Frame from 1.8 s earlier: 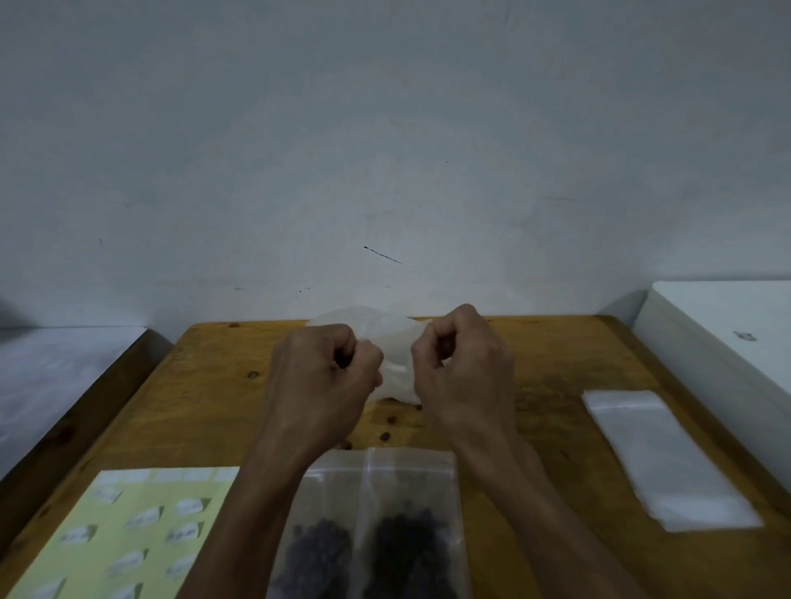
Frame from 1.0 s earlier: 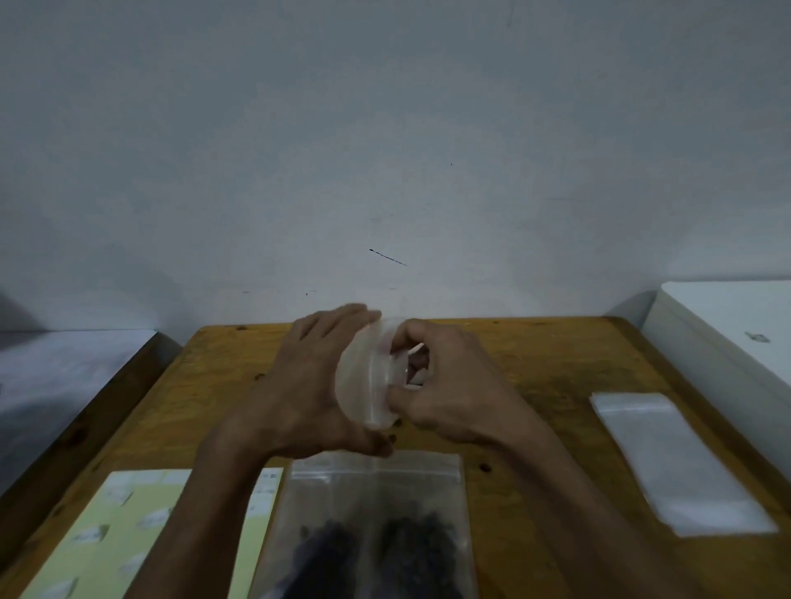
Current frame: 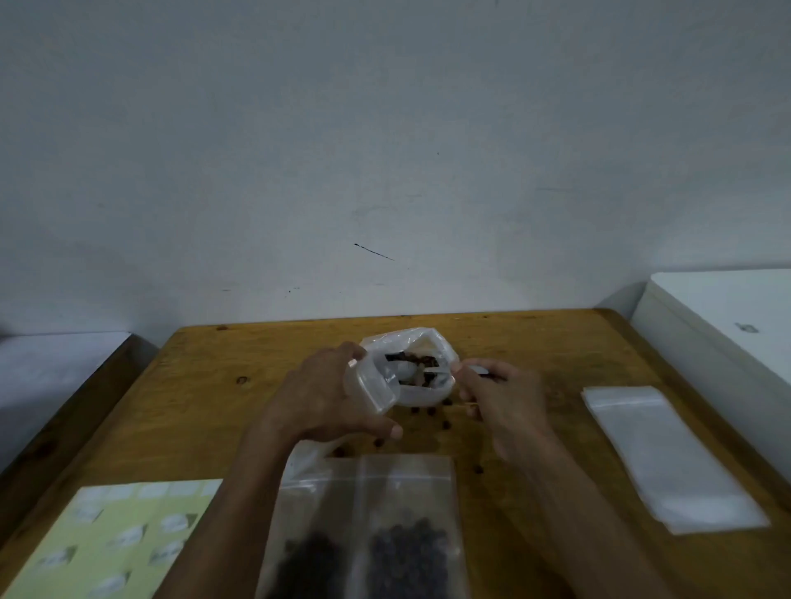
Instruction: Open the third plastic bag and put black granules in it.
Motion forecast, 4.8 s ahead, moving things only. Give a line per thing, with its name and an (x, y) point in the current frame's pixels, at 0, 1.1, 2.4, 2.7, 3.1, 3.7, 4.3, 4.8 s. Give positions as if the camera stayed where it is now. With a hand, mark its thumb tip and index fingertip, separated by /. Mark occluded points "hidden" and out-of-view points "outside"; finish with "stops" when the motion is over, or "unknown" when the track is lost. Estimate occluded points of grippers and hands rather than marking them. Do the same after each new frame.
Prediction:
metal spoon: (435, 371) (435, 367) (438, 369) (441, 371) (442, 370) (446, 386) (445, 355) (436, 368)
left hand: (402, 432)/(367, 345) (405, 425)/(363, 356) (411, 422)/(364, 354) (411, 422)/(364, 354) (411, 422)/(365, 354) (413, 422)/(365, 360) (408, 414)/(365, 362) (408, 409)/(363, 355)
right hand: (454, 365)/(459, 367) (435, 412)/(430, 376) (455, 385)/(446, 372) (453, 386)/(446, 373) (458, 385)/(452, 370) (467, 381)/(452, 376) (491, 344)/(477, 342) (456, 364)/(441, 365)

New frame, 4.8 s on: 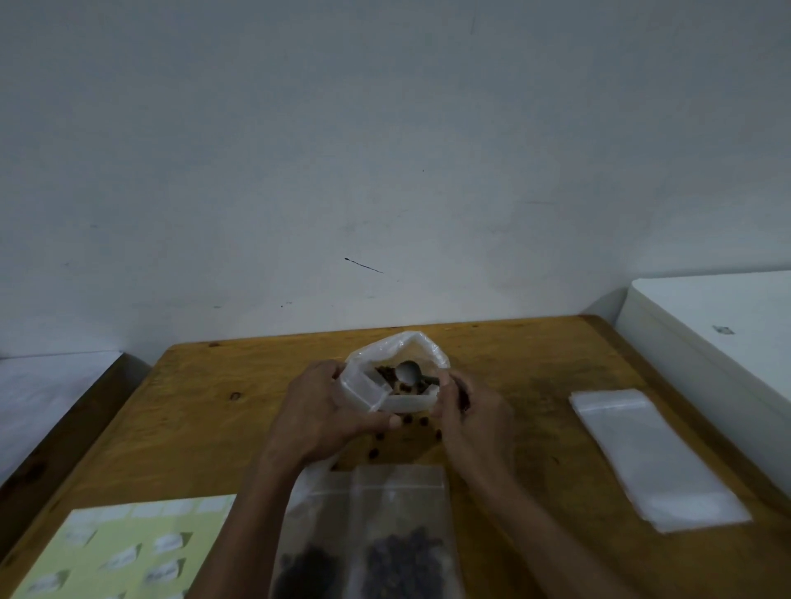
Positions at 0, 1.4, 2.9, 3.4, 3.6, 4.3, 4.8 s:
translucent zip plastic bag: (356, 395) (346, 395) (311, 397) (324, 390) (341, 413) (365, 427) (351, 446)
metal spoon: (426, 378) (416, 395) stops
left hand: (400, 419)/(355, 368) (393, 413)/(347, 357) (363, 380)/(289, 337) (383, 419)/(295, 330) (328, 373)/(314, 361) (359, 379)/(365, 375) (316, 380)/(316, 404)
right hand: (445, 374)/(431, 375) (438, 383)/(426, 382) (447, 373)/(461, 364) (355, 357)/(353, 377) (377, 348)/(366, 359) (371, 372)/(368, 373) (384, 381)/(376, 389)

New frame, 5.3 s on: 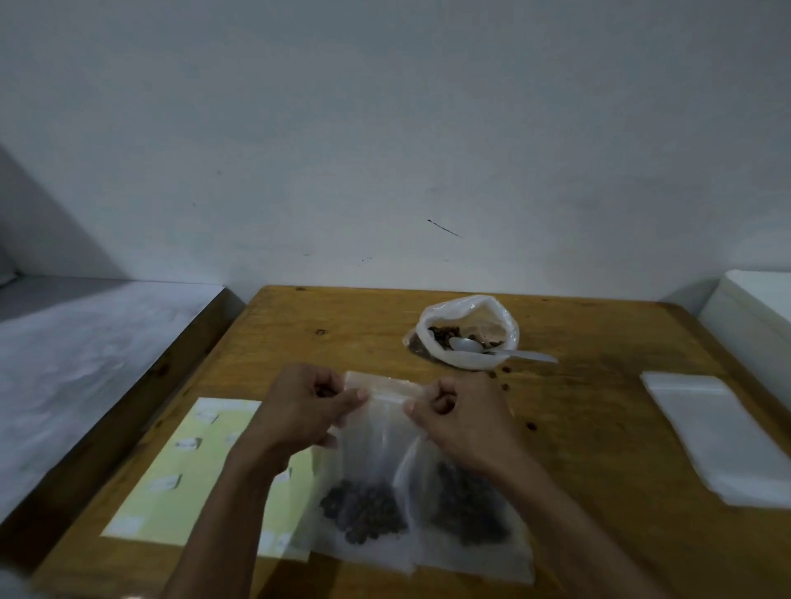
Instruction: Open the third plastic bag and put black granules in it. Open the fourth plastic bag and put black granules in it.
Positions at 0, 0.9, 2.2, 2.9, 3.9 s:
translucent zip plastic bag: (371, 467) (388, 460) stops
translucent zip plastic bag: (723, 438) (723, 438) (656, 396) (443, 356) (443, 309)
left hand: (367, 392)/(355, 405) (569, 333)/(548, 336) (640, 322)/(636, 336) (435, 278)/(435, 305) (463, 289)/(459, 325)
right hand: (408, 404)/(420, 415) (597, 350)/(606, 339) (687, 331)/(696, 326) (441, 311)/(433, 301) (458, 319)/(445, 329)

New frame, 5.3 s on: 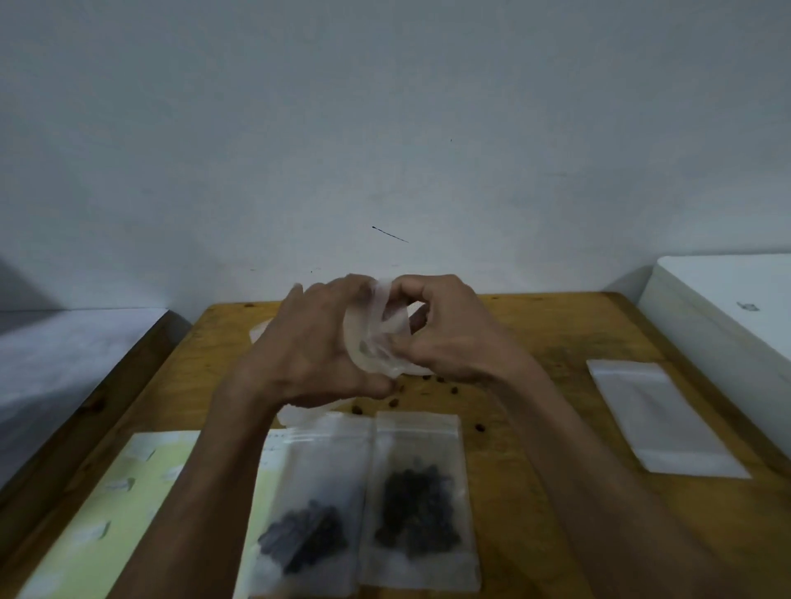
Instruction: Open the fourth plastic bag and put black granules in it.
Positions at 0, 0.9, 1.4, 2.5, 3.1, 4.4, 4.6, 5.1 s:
translucent zip plastic bag: (361, 343) (349, 361) (372, 366) (370, 378) (371, 371) (378, 374) stops
metal spoon: hidden (441, 352) (434, 347) (430, 341) (437, 328) (441, 335) (453, 321) (446, 333)
left hand: (403, 382)/(385, 297) (394, 389)/(362, 327) (424, 381)/(385, 352) (421, 379)/(385, 355) (412, 388)/(386, 360) (425, 390)/(393, 357) (426, 390)/(387, 366) (427, 391)/(396, 367)
right hand: (371, 339)/(373, 313) (438, 355)/(467, 342) (455, 336)/(460, 337) (438, 337)/(434, 331) (443, 363)/(430, 344) (459, 339)/(448, 330) (486, 318)/(480, 306) (469, 343)/(458, 331)

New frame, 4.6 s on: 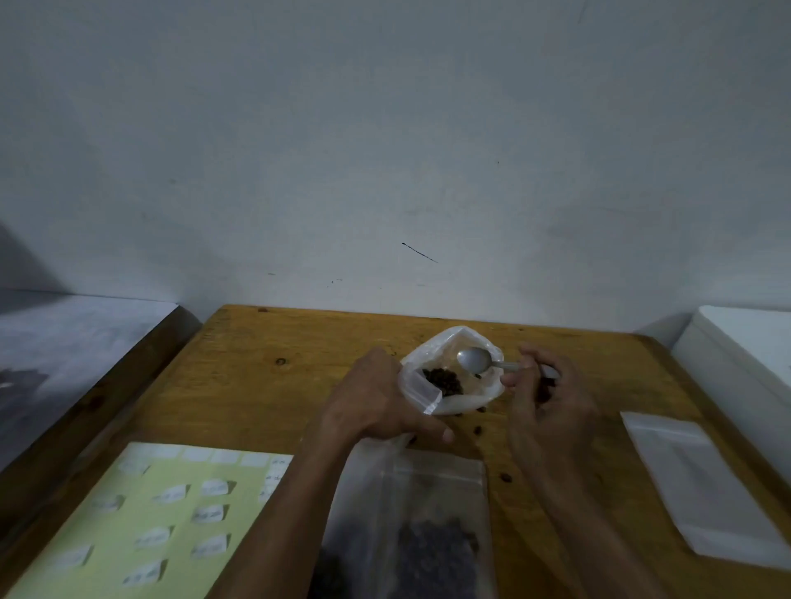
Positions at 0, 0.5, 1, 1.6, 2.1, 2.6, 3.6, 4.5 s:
translucent zip plastic bag: (403, 410) (406, 411) (405, 409) (409, 409) (407, 409) (406, 408) (403, 388) (404, 381)
metal spoon: (497, 364) (485, 375) (503, 373) (491, 363) (484, 367) (478, 398) (483, 353) (467, 392)
left hand: (455, 435)/(412, 400) (457, 436)/(421, 402) (458, 436)/(416, 401) (460, 433)/(425, 392) (456, 434)/(420, 395) (463, 432)/(420, 398) (452, 413)/(413, 363) (456, 411)/(436, 371)
right hand: (528, 361)/(521, 347) (503, 385)/(492, 370) (543, 366)/(540, 351) (495, 385)/(483, 368) (503, 379)/(493, 362) (503, 382)/(498, 373) (520, 337)/(511, 325) (483, 378)/(481, 372)

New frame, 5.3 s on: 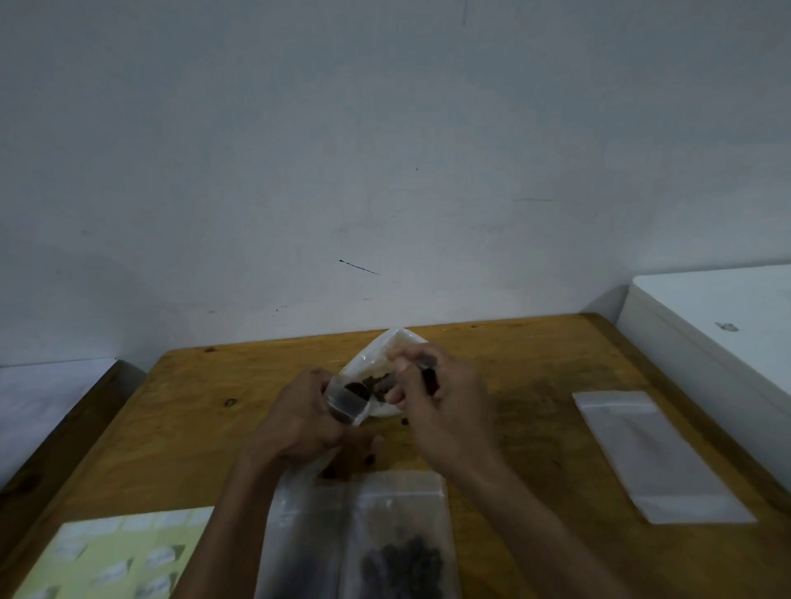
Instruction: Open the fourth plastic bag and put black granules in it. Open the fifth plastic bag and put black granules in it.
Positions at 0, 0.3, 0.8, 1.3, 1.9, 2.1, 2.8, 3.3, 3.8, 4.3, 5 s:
translucent zip plastic bag: (339, 415) (337, 418) (339, 421) (333, 421) (324, 419) (313, 418) (354, 442) (353, 479) (361, 512) (394, 584) (396, 598)
metal spoon: (381, 382) (426, 368) (422, 399) (410, 374) (418, 392) (417, 397) hidden hidden hidden (421, 408) (421, 408)
left hand: (381, 438)/(354, 396) (376, 445)/(346, 382) (375, 457)/(347, 386) (384, 444)/(362, 408) (368, 453)/(342, 375) (368, 449)/(327, 360) (312, 386)/(313, 401) (341, 416)/(353, 399) (321, 420)/(330, 439) (360, 486)/(341, 482) (422, 424)/(406, 417)
right hand: (407, 354)/(392, 349) (448, 357)/(436, 345) (441, 384)/(438, 380) (445, 346)/(436, 344) (429, 383)/(426, 372) (429, 391)/(436, 374) (387, 350)/(381, 367) (368, 412)/(363, 403) (398, 408)/(383, 411) (415, 475)/(425, 481) (490, 414)/(500, 406)

